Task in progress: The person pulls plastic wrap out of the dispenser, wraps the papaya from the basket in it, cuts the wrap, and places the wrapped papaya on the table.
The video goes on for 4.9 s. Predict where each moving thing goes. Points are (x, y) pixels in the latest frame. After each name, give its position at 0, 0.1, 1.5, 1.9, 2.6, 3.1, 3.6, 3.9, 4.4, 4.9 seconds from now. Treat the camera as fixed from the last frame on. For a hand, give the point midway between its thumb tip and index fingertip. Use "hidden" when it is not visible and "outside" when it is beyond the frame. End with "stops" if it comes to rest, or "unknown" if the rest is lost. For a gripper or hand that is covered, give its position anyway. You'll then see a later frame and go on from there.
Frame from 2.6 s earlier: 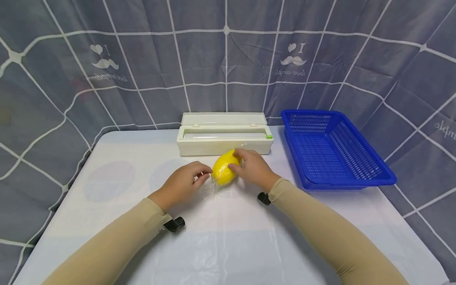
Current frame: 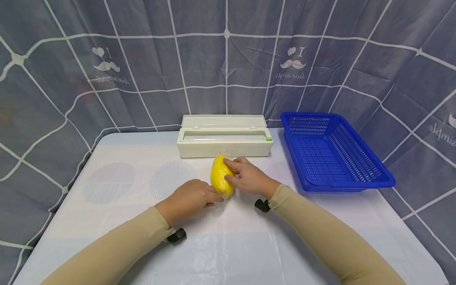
left hand: (215, 204) (215, 204) (214, 185) (216, 180) (223, 178) (222, 173) stops
right hand: (221, 168) (221, 168) (224, 185) (219, 184) (227, 178) (224, 171) stops

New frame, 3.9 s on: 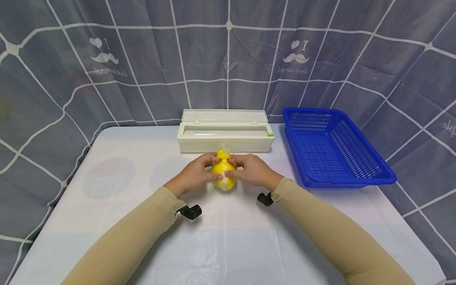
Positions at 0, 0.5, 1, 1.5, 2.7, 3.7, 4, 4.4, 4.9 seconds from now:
yellow papaya in plastic wrap: (224, 169) (225, 169) (226, 170) (226, 170) (227, 170) (233, 173) (233, 177) (232, 179) (229, 178)
left hand: (220, 172) (219, 172) (220, 170) (224, 168) (226, 168) (218, 169) (223, 170) (224, 172) (219, 200)
right hand: (224, 168) (225, 170) (225, 169) (228, 166) (229, 172) (243, 164) (242, 174) (235, 180) (232, 179)

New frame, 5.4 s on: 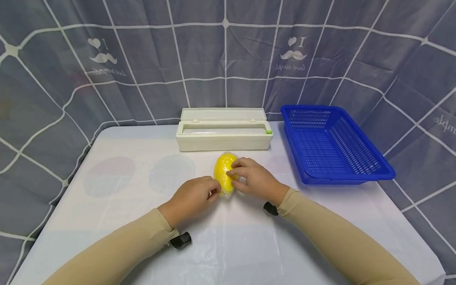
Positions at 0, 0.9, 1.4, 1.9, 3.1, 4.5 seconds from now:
left hand: (215, 195) (220, 180) (220, 190) (221, 189) (219, 178) (222, 166)
right hand: (228, 180) (221, 180) (223, 175) (223, 173) (221, 179) (219, 166)

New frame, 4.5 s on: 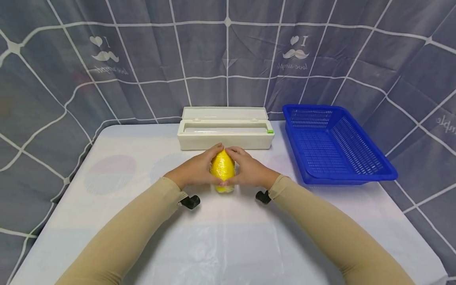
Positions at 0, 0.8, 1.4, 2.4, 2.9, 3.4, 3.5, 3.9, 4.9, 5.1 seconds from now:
left hand: (223, 165) (224, 166) (219, 166) (212, 171) (216, 172) (221, 176) stops
right hand: (221, 165) (226, 167) (223, 171) (226, 177) (230, 172) (227, 172) (227, 174) (225, 174) stops

